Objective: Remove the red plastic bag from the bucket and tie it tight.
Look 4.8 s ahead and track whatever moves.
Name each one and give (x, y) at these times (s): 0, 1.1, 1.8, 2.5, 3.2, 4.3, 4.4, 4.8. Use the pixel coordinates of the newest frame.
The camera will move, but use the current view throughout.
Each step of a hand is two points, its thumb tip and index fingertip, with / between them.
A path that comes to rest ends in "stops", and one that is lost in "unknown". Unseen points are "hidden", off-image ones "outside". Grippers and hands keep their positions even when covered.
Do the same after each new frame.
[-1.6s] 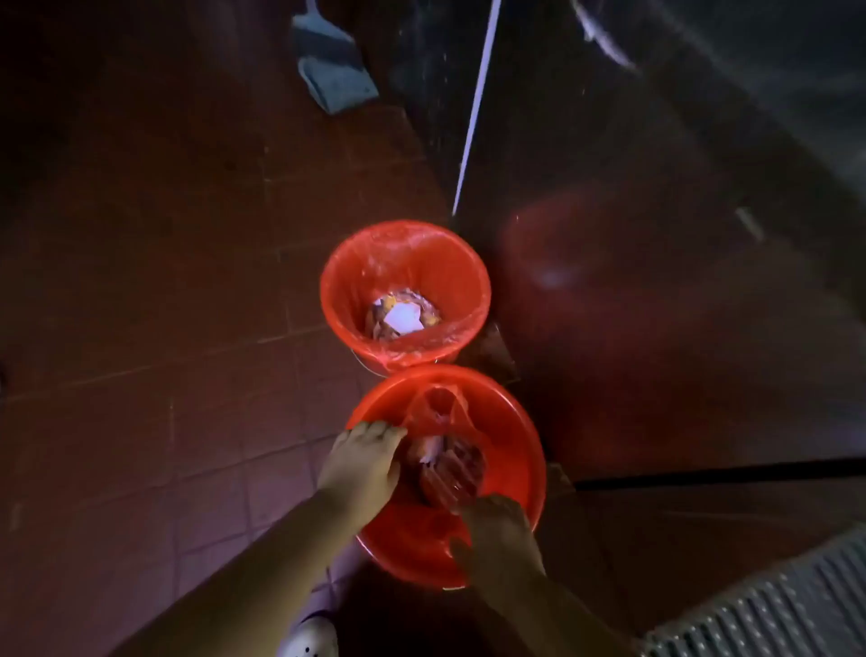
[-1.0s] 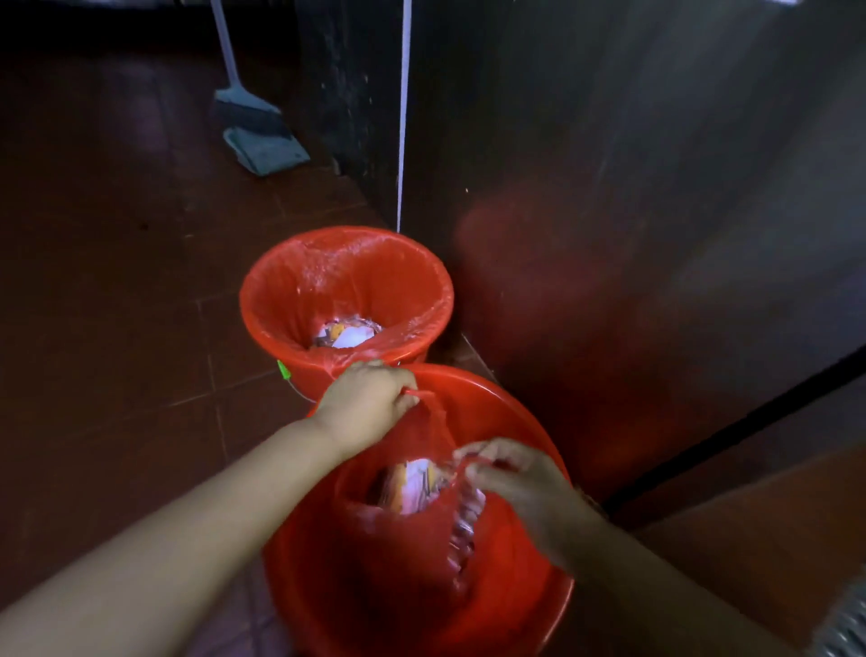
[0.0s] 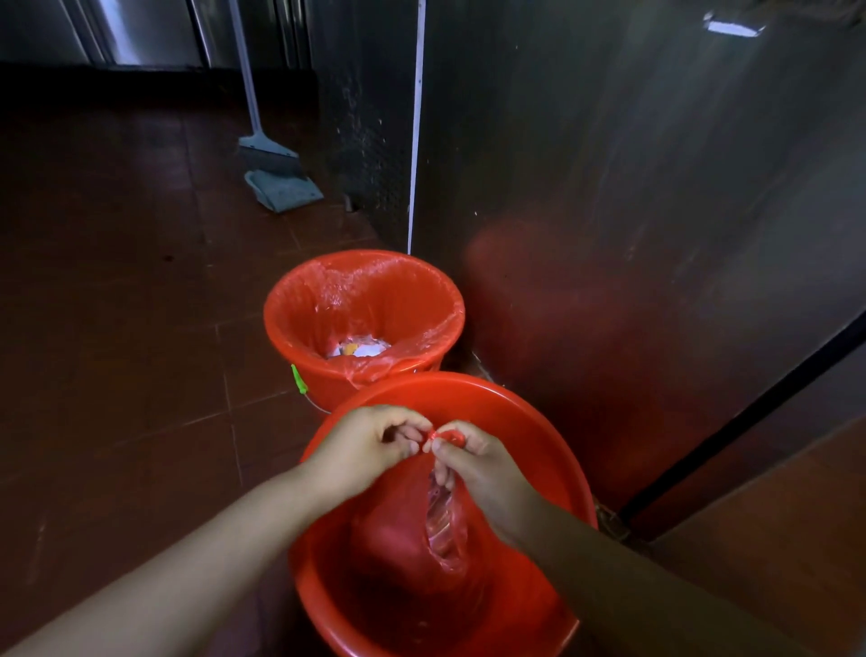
red plastic trash bag: (419, 528) (428, 532) (429, 540) (422, 513) (446, 567) (420, 564) stops
left hand: (412, 448)/(434, 431) (448, 453)/(453, 491) (402, 418)/(415, 420) (310, 383)/(313, 399) (462, 444)/(482, 450) (318, 423)/(316, 427) (324, 429)/(321, 438) (378, 497)/(359, 516)
right hand: (431, 445)/(423, 452) (462, 455)/(470, 470) (491, 474)/(504, 481) (582, 422)/(611, 443) (445, 378)/(469, 378) (396, 488)/(403, 498) (415, 471)/(419, 479) (422, 484)/(428, 474)

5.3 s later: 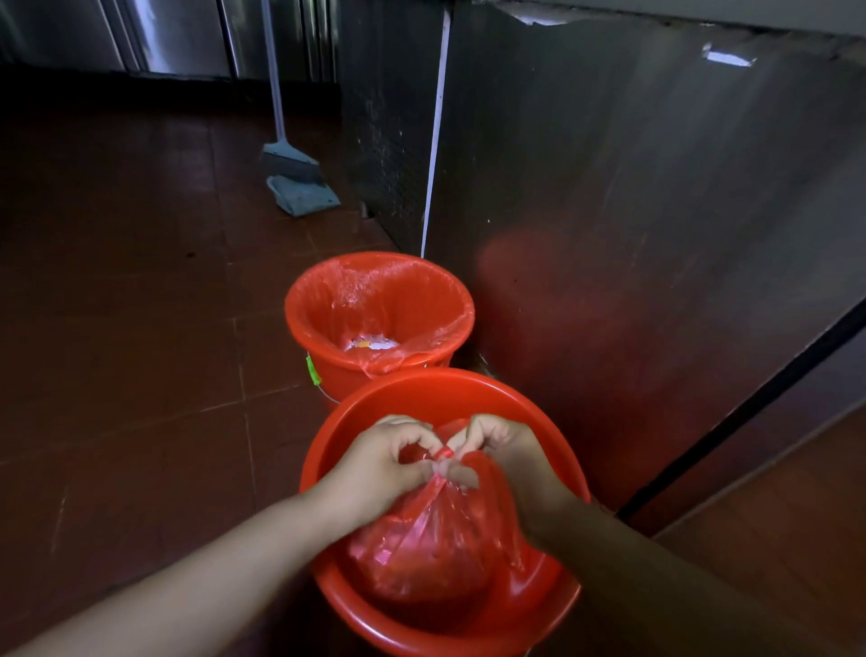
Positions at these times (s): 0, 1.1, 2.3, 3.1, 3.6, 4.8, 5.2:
red plastic trash bag: (430, 535) (457, 492) (115, 420) outside outside stops
red plastic trash bag: (379, 314) (379, 314) (379, 314) (379, 314) (379, 314) (202, 470) (213, 464)
red bucket with green handle grip: (379, 322) (379, 322) (379, 322) (379, 322) (340, 331) (165, 464) (177, 464)
left hand: (436, 468)/(444, 456) (435, 417)/(431, 419) (292, 363)/(280, 306) outside (98, 501)/(104, 475) (150, 599)/(153, 583) (23, 479)/(14, 448)
right hand: (444, 475)/(465, 463) (467, 412)/(496, 428) (281, 247)/(305, 275) (297, 491)/(317, 488) (304, 362)/(310, 335) (263, 535)/(245, 506) (297, 428)/(306, 426)

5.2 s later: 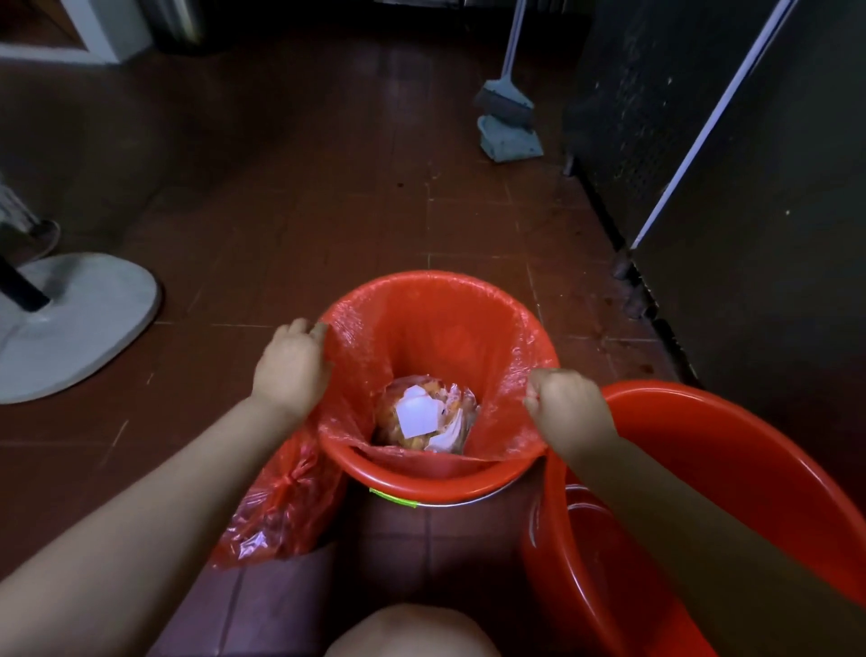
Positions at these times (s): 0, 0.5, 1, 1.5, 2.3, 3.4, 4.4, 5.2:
red plastic trash bag: (430, 393) (419, 389) (421, 396) (421, 389) (446, 386) (440, 406) (444, 418) (447, 423)
left hand: (321, 360)/(316, 333) (387, 410)/(386, 406) (308, 338)/(311, 332) (338, 291)/(338, 305) (395, 234)/(415, 244) (449, 302)/(457, 293) (462, 325)/(482, 367) (468, 321)/(470, 331)
right hand: (527, 393)/(534, 394) (437, 418)/(426, 413) (496, 366)/(526, 357) (502, 375)/(515, 393) (539, 316)/(540, 310) (458, 292)/(448, 319) (492, 347)/(486, 341) (472, 347)/(475, 348)

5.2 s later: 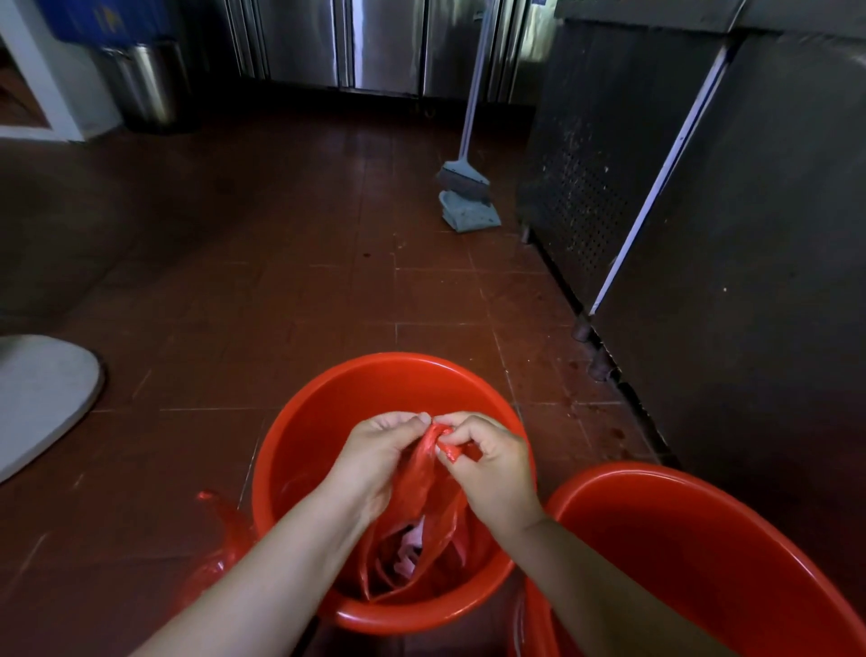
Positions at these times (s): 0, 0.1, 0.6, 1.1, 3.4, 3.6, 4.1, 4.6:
red plastic trash bag: (417, 528) (418, 521) (411, 517) (386, 510) (376, 542) (375, 542) (385, 534) (390, 538)
left hand: (434, 418)/(436, 429) (417, 407)/(419, 430) (368, 380)/(374, 395) (195, 373)/(186, 392) (278, 397)/(237, 370) (263, 382)/(247, 382) (305, 470)/(285, 474) (389, 483)/(397, 463)
right hand: (440, 445)/(443, 447) (447, 436)/(449, 438) (492, 382)/(497, 394) (562, 396)/(582, 409) (333, 493)/(347, 479) (355, 489)/(366, 500) (395, 458)/(414, 458) (384, 493)/(406, 475)

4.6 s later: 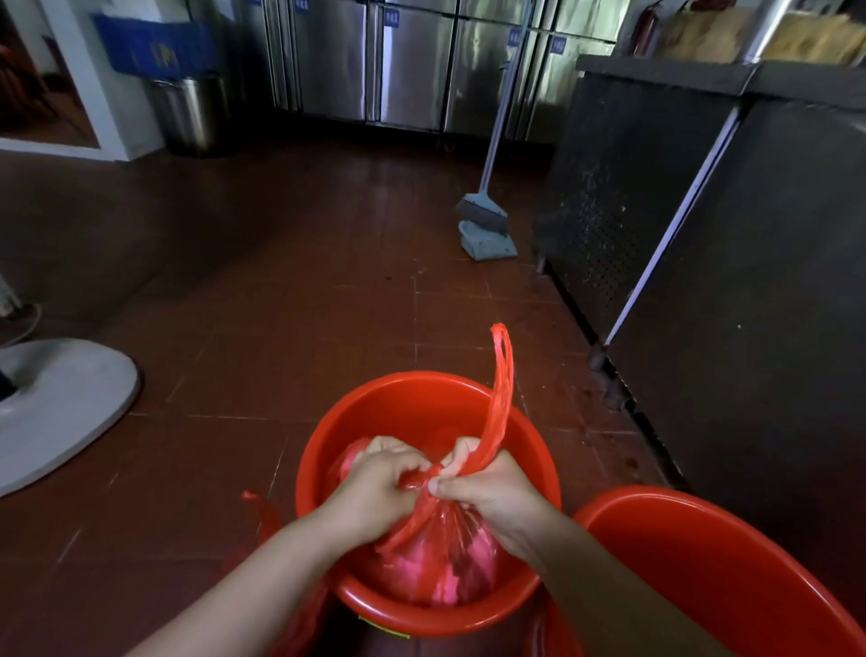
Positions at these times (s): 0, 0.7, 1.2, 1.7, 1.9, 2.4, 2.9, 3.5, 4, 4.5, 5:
red plastic trash bag: (287, 616) (287, 616) (287, 616) (287, 616) (287, 616) (287, 616) (287, 616) (287, 616) (287, 616) (262, 575) (145, 542)
red plastic trash bag: (430, 539) (424, 536) (435, 541) (443, 534) (428, 542) (436, 541) (293, 408) (88, 583) (106, 580) (154, 570) (164, 481)
left hand: (427, 489)/(435, 471) (435, 458)/(439, 472) (455, 476)/(459, 475) (415, 474)/(410, 471) (391, 495)/(382, 495) (391, 472)/(393, 472) (165, 293)/(168, 305) (50, 527)/(53, 527) (240, 526)/(250, 493) (260, 508)/(272, 488) (43, 571)/(40, 596)
right hand: (427, 496)/(450, 480) (460, 463)/(466, 459) (453, 473)/(472, 468) (469, 456)/(485, 463) (467, 483)/(482, 486) (477, 430)/(463, 444) (361, 211)/(325, 221) (213, 426)/(214, 433) (259, 447)/(260, 453) (273, 496)/(275, 504) (315, 489)/(307, 506)

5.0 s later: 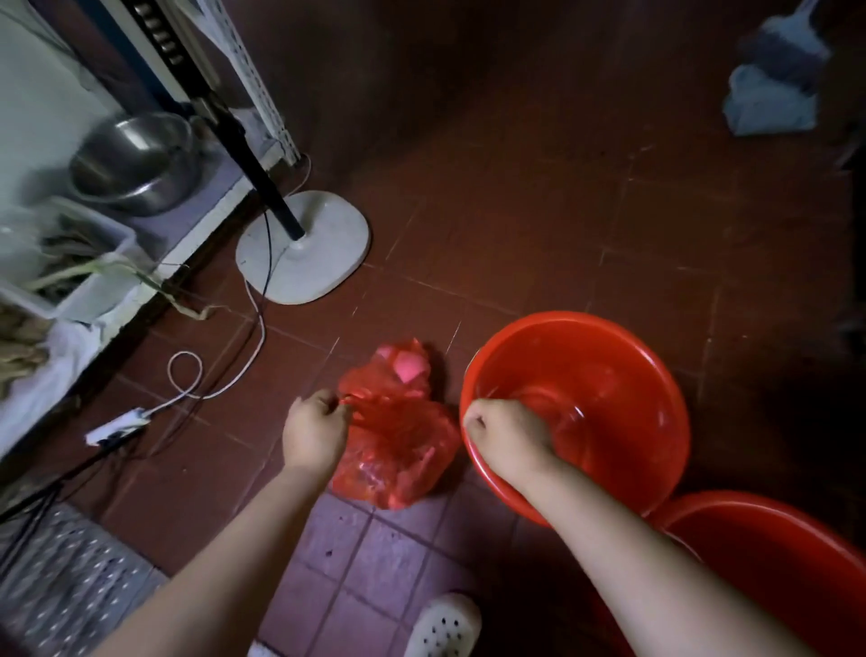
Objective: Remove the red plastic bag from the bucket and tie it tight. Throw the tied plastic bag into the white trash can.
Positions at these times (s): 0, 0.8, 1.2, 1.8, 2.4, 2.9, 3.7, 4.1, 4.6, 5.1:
red plastic trash bag: (392, 454) hidden hidden hidden outside outside outside outside outside outside
red plastic trash bag: (392, 377) outside outside outside outside outside outside outside outside outside
left hand: (341, 408)/(341, 421) outside outside outside outside outside outside outside outside outside
right hand: (477, 418)/(470, 424) outside/(525, 38) outside outside outside outside outside outside outside outside

